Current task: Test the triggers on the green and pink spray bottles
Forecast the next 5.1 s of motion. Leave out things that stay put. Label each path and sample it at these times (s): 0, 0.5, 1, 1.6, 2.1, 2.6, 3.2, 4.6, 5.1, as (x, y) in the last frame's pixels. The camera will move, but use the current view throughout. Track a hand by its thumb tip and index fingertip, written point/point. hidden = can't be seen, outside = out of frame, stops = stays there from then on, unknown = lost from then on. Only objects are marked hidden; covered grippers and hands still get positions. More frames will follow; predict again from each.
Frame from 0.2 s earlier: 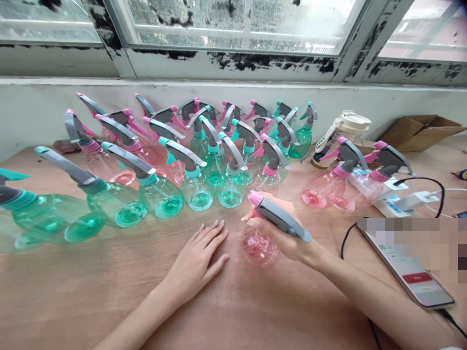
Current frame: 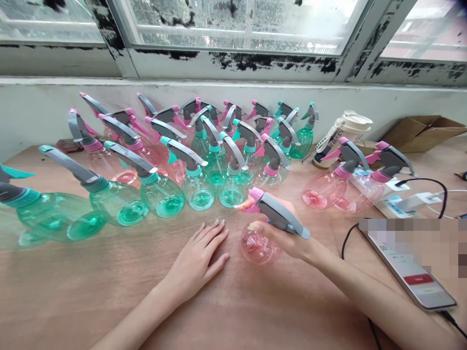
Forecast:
pink spray bottle: (262, 236) (262, 238) (260, 241) (263, 247) (266, 251) (305, 205) (298, 186) (303, 181) (303, 181)
deeper pink spray bottle: (327, 187) (327, 187) (327, 187) (327, 187) (327, 187) (327, 187) (327, 187) (303, 259) (307, 259)
right hand: (250, 224)/(243, 217) (250, 220)/(257, 225) (253, 223)/(244, 215) (254, 224)/(254, 225) (261, 257)/(263, 224) (299, 208)/(313, 198) (290, 184)/(310, 168) (295, 261)/(304, 241) (283, 229)/(279, 209)

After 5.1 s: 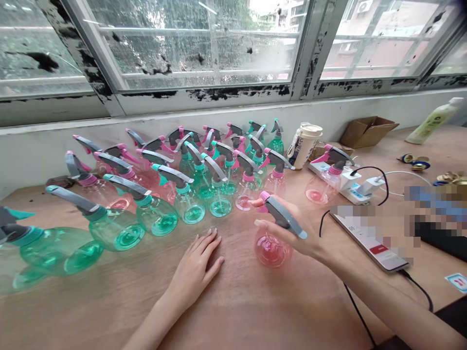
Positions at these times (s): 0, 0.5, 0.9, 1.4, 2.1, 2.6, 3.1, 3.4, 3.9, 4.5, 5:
deeper pink spray bottle: (274, 241) (257, 233) (255, 230) (257, 232) (257, 232) (258, 232) (259, 233) (260, 234) (260, 234) (260, 237) (272, 237)
right hand: (259, 224)/(255, 208) (245, 215)/(247, 221) (245, 216)/(241, 217) (246, 214)/(249, 222) (245, 217)/(240, 214) (244, 217)/(243, 216) (245, 217)/(245, 217) (247, 215)/(249, 221) (245, 218)/(244, 215) (245, 228)/(240, 214) (269, 237)/(269, 227)

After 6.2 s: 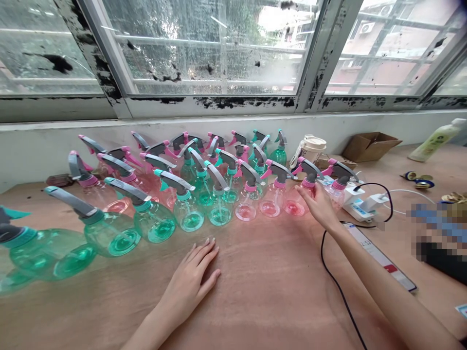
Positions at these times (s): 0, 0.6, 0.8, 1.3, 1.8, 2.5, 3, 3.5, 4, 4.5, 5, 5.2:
pale pink spray bottle: (332, 195) (332, 195) (331, 198) (368, 219) (233, 294) (265, 255) (257, 244) (261, 236) (264, 244) stops
right hand: (299, 187)/(302, 184) (347, 199)/(348, 199) (333, 189)/(347, 186) (364, 201)/(367, 201) (231, 284)/(241, 273) (251, 274)/(251, 224) (248, 239)/(230, 228) (256, 237)/(241, 222) (251, 241)/(254, 239) (249, 239)/(243, 230) (249, 238)/(246, 235) (249, 239)/(242, 230)

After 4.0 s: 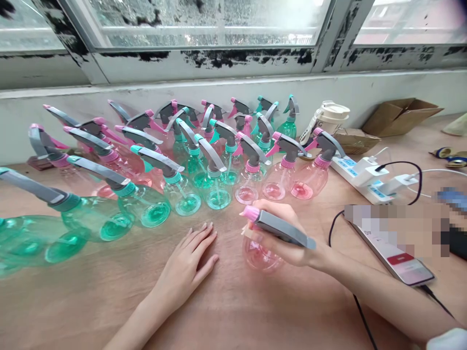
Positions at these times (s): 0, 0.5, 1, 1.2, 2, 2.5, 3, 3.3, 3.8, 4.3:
right hand: (249, 235)/(252, 232) (247, 232)/(239, 221) (247, 231)/(243, 226) (247, 232)/(238, 222) (246, 235)/(236, 221) (246, 235)/(233, 222) (247, 236)/(234, 228) (248, 240)/(234, 221) (243, 244)/(241, 234) (242, 245)/(237, 215)

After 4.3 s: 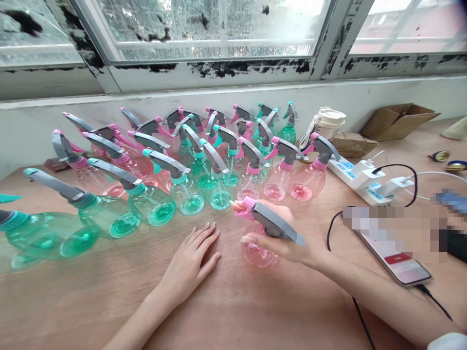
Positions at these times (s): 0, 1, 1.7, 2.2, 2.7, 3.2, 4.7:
pale pink spray bottle: (263, 241) (353, 198) (337, 180) (339, 188) stops
green spray bottle: (11, 258) (11, 258) (11, 258) (11, 258) (11, 258) (8, 256) (196, 261)
left hand: (218, 255)/(221, 233) (219, 253)/(219, 232) (214, 249)/(218, 226) (215, 249)/(219, 233) outside/(8, 293) (23, 251)/outside (214, 283)/(202, 233)
right hand: (244, 238)/(239, 211) (371, 177)/(369, 172) (342, 164)/(346, 161) (335, 213)/(349, 195) (163, 313)/(155, 292) outside/(138, 337) (173, 234)/(172, 221)

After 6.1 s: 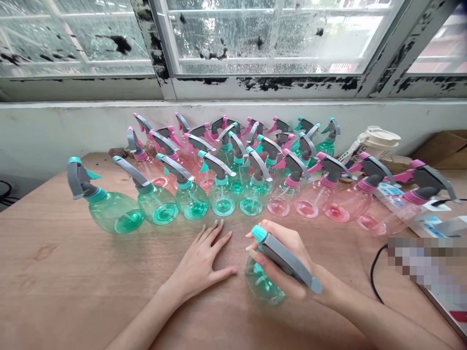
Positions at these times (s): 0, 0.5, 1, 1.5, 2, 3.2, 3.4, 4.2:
green spray bottle: (266, 276) (265, 274) (264, 275) (265, 277) (267, 278) (266, 274) (267, 276) outside
left hand: (235, 272)/(234, 236) (233, 264)/(233, 234) (232, 263)/(233, 234) stops
right hand: (260, 254)/(255, 255) (258, 259)/(247, 239) (257, 256)/(255, 253) (256, 263)/(247, 241) (257, 258)/(255, 252) (257, 260)/(251, 243) (255, 260)/(249, 243) outside/(144, 261)

